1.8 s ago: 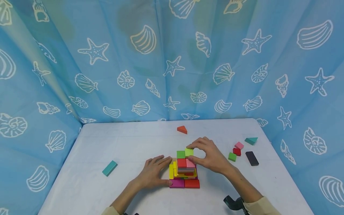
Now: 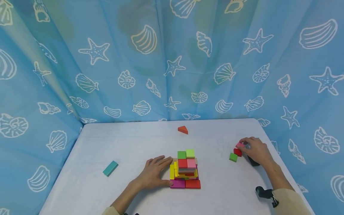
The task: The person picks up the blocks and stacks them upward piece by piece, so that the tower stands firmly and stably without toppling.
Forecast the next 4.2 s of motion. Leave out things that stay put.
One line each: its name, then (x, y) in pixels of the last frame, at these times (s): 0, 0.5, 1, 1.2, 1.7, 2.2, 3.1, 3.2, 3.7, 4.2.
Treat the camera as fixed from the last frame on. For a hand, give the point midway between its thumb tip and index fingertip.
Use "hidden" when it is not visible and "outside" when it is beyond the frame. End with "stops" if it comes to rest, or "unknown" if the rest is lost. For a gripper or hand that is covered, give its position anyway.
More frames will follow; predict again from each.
pink square block: (240, 145) (227, 140) (187, 143) (180, 151) stops
red square block: (238, 152) (238, 152) (238, 152) (238, 152) (238, 152) (238, 152) (237, 152) (237, 152) (230, 144) (198, 156)
right hand: (239, 143) (227, 138) (189, 143) (182, 150) (182, 153) (184, 152) (237, 150) (236, 151) (229, 144) (200, 155)

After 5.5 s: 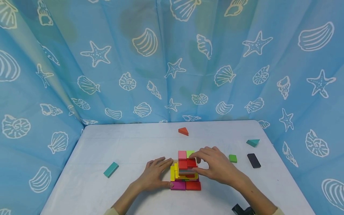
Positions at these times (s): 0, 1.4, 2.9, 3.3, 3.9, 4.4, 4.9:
green square block: (233, 158) (222, 153) (183, 164) stops
black rectangular block: (254, 161) (254, 161) (254, 161) (254, 161) (253, 159) (253, 159) (223, 149)
right hand: (194, 163) (221, 152) (182, 165) (182, 165) (234, 149) (249, 155) (222, 147)

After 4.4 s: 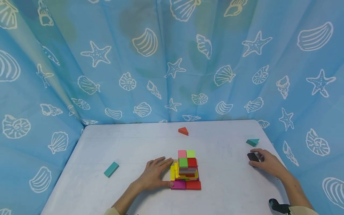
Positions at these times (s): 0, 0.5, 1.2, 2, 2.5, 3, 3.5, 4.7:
black rectangular block: (253, 158) (223, 149) (187, 153) stops
teal rectangular block: (111, 169) (111, 169) (111, 169) (111, 169) (111, 169) (111, 169) (111, 169) (143, 155)
right hand: (249, 155) (222, 146) (185, 151) (185, 151) (201, 158) (197, 170) stops

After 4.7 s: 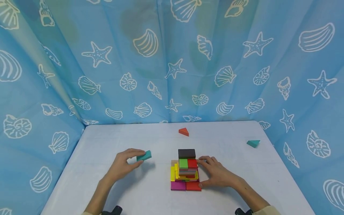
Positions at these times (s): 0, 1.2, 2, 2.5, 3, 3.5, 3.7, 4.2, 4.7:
teal rectangular block: (144, 156) (188, 162) stops
left hand: (148, 156) (191, 166) (191, 164) (187, 158) (176, 169) (178, 171) unknown
right hand: (198, 170) (198, 170) (198, 170) (198, 170) (198, 170) (198, 170) (202, 162) (244, 141) (252, 142)

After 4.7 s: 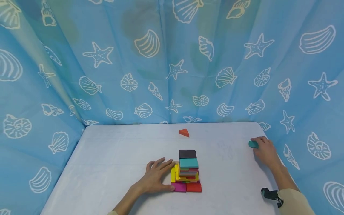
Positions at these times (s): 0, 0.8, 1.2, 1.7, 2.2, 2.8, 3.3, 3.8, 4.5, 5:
teal triangular block: (253, 144) (209, 140) (189, 151) (187, 153) stops
orange triangular block: (184, 133) (184, 133) (184, 133) (184, 133) (184, 133) (184, 133) (184, 133) (187, 135) (195, 147) (191, 162)
right hand: (252, 143) (208, 139) (188, 151) (185, 152) (185, 152) (194, 130) (188, 130) (189, 133) (198, 147) (193, 162)

